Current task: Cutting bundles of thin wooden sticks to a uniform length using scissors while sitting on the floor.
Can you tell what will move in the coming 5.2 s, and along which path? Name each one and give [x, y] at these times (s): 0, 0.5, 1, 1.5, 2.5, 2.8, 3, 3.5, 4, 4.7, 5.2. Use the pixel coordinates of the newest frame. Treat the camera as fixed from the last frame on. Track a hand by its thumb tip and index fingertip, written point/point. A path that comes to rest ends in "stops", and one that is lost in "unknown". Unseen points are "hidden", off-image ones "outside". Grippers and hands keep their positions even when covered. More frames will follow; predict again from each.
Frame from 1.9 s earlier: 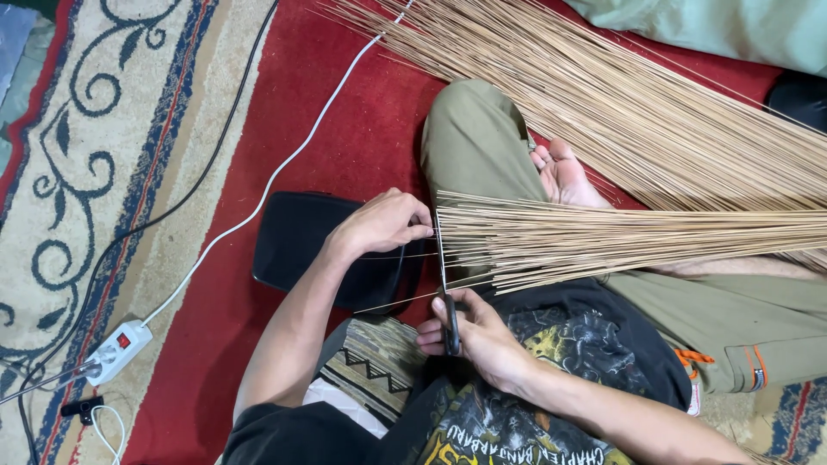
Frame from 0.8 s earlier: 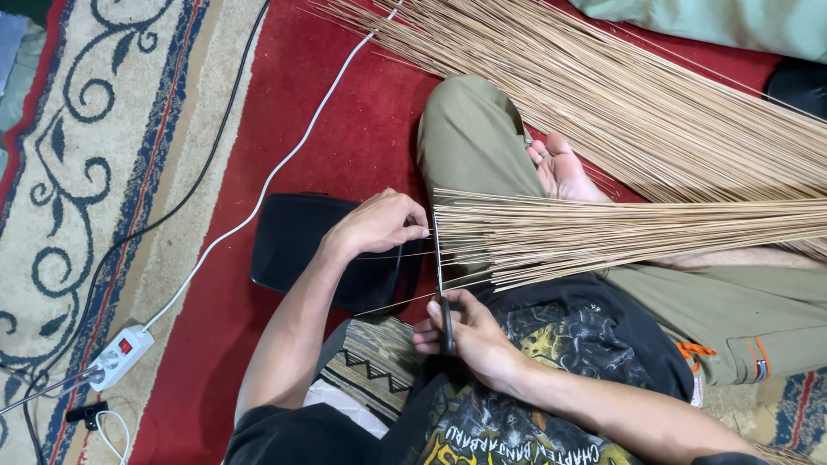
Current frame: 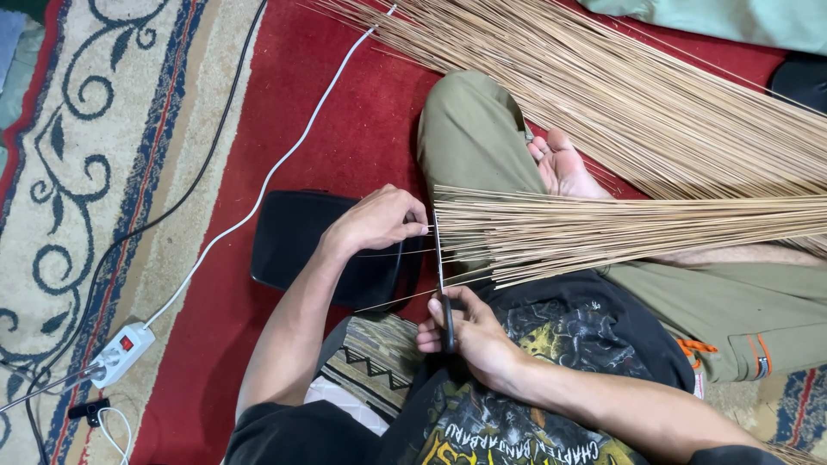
black-handled scissors: [443, 294] [445, 294] [447, 292] [466, 275] [592, 209] [623, 199] [648, 182] [650, 172] [643, 175] [645, 174] [599, 198]
left hand: [419, 231]/[422, 226] [419, 232]/[420, 232] [412, 227]/[418, 224] [423, 227]/[430, 228] [566, 222]/[566, 223] [596, 210]/[596, 211] [597, 188]/[598, 190] [578, 178]/[577, 179] [577, 178]/[576, 173] [579, 175]/[580, 169] [521, 191]/[519, 177]
right hand: [436, 303]/[433, 299] [437, 303]/[432, 299] [439, 303]/[435, 295] [465, 282]/[472, 258] [588, 231]/[606, 202] [611, 223]/[632, 195] [630, 206]/[651, 180] [646, 198]/[658, 167] [640, 200]/[649, 169] [638, 202]/[652, 167] [587, 220]/[601, 194]

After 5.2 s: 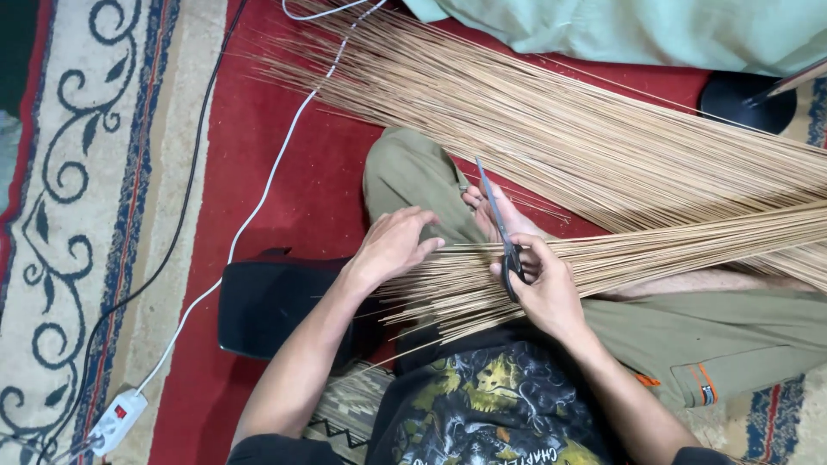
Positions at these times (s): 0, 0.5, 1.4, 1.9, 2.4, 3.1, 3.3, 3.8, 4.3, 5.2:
black-handled scissors: [507, 245] [452, 293] [391, 373] [392, 369] [387, 365] [375, 350] stops
left hand: [436, 242]/[437, 225] [381, 262]/[381, 235] [351, 285]/[354, 281] [348, 283]/[352, 280] [350, 280]/[354, 279] stops
right hand: [497, 270]/[509, 241] [438, 307]/[445, 283] [383, 391]/[384, 382] [385, 382]/[384, 378] [377, 377]/[379, 373] [362, 363]/[367, 362] [363, 364]/[368, 360] [366, 361]/[371, 358] stops

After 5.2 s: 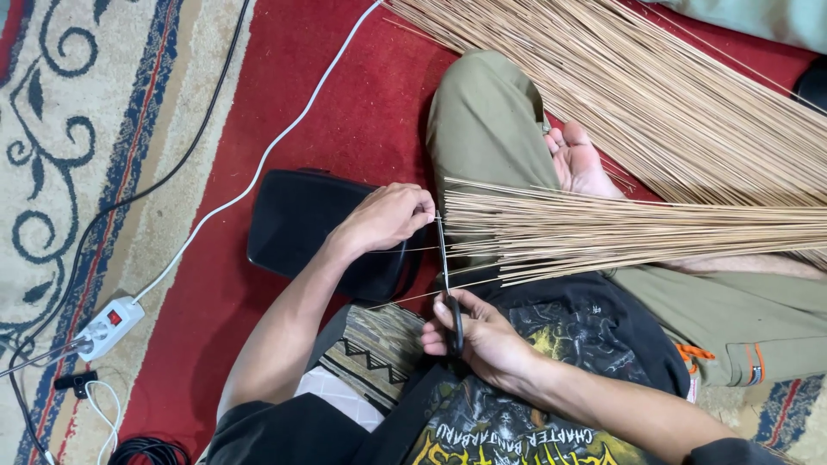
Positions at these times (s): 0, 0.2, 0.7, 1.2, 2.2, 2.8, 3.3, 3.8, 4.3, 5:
black-handled scissors: [450, 296] [449, 297] [462, 301] [549, 250] [658, 216] [692, 198] [686, 200] [690, 194] [634, 208] [543, 256]
left hand: [427, 214]/[424, 216] [426, 214]/[423, 216] [421, 204]/[423, 205] [479, 231]/[484, 234] [625, 217]/[626, 220] [616, 197]/[624, 194] [608, 196]/[617, 189] [609, 195]/[618, 183] [566, 198]/[571, 185] [447, 232]/[441, 200]
right hand: [440, 306]/[435, 304] [441, 308]/[435, 307] [453, 321]/[447, 307] [523, 271]/[538, 238] [628, 238]/[653, 209] [670, 218]/[693, 196] [666, 218]/[687, 200] [670, 213]/[694, 194] [620, 227]/[632, 202] [535, 267]/[531, 244]

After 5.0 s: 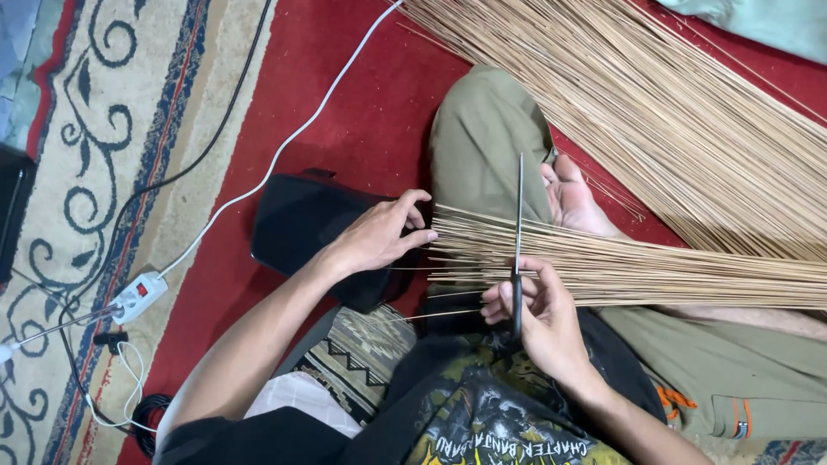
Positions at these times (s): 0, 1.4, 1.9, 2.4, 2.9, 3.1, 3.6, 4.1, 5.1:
black-handled scissors: [517, 274] [424, 319] [422, 316] [424, 317] [421, 318] [421, 319] [419, 319] [421, 319] [520, 256]
left hand: [427, 237]/[428, 204] [402, 234]/[405, 234] [405, 235]/[406, 235] [406, 235]/[408, 237] [406, 235]/[407, 237] [406, 236]/[406, 237] [403, 234]/[403, 236] [392, 240]/[399, 238] [480, 283]/[482, 283]
right hand: [506, 285]/[509, 259] [414, 327]/[412, 327] [410, 325]/[409, 324] [412, 326]/[413, 325] [409, 330]/[406, 327] [408, 331]/[405, 328] [405, 332]/[405, 329] [406, 337]/[410, 323] [494, 287]/[516, 252]

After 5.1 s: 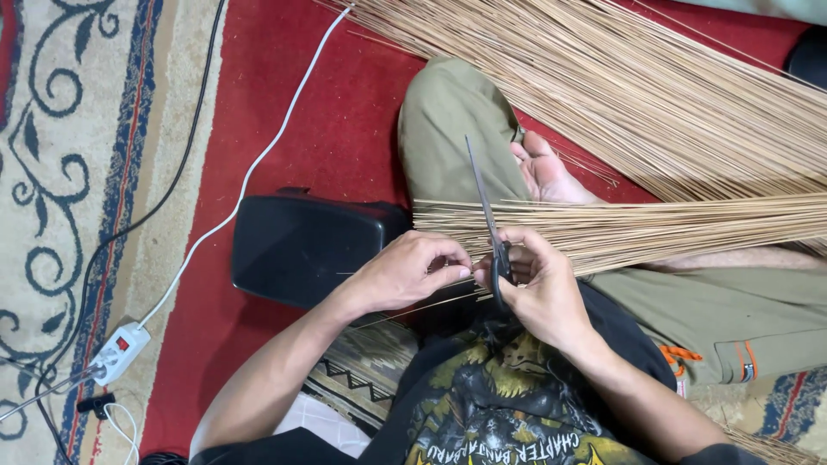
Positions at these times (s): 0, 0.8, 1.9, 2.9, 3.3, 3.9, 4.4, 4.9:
black-handled scissors: [496, 242] [600, 220] [622, 154] [621, 153] [624, 157] [603, 155] [531, 194] [476, 271]
left hand: [461, 275]/[464, 275] [534, 241]/[533, 239] [558, 166]/[558, 166] [560, 157]/[570, 159] [577, 161]/[579, 157] [519, 201]/[520, 190] [426, 217]/[433, 199] [398, 234]/[396, 219]
right hand: [476, 277]/[492, 239] [581, 254]/[599, 217] [623, 181]/[629, 149] [621, 179]/[628, 151] [621, 182]/[628, 152] [596, 187]/[605, 150] [518, 226]/[531, 191] [470, 287]/[469, 264]

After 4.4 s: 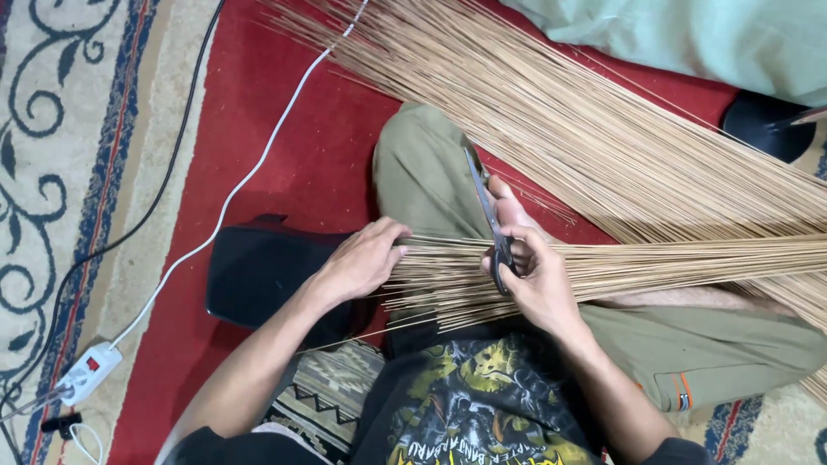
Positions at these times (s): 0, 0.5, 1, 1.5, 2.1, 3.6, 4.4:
black-handled scissors: [498, 238] [446, 309] [400, 369] [400, 369] [397, 351] [391, 350] [392, 345]
left hand: [401, 254]/[408, 237] [373, 270]/[372, 254] [370, 284]/[373, 283] stops
right hand: [486, 266]/[498, 234] [440, 324]/[439, 301] [395, 385]/[389, 381] [395, 379]/[393, 386] [389, 359]/[387, 364] [382, 362]/[381, 362] [385, 356]/[382, 355]

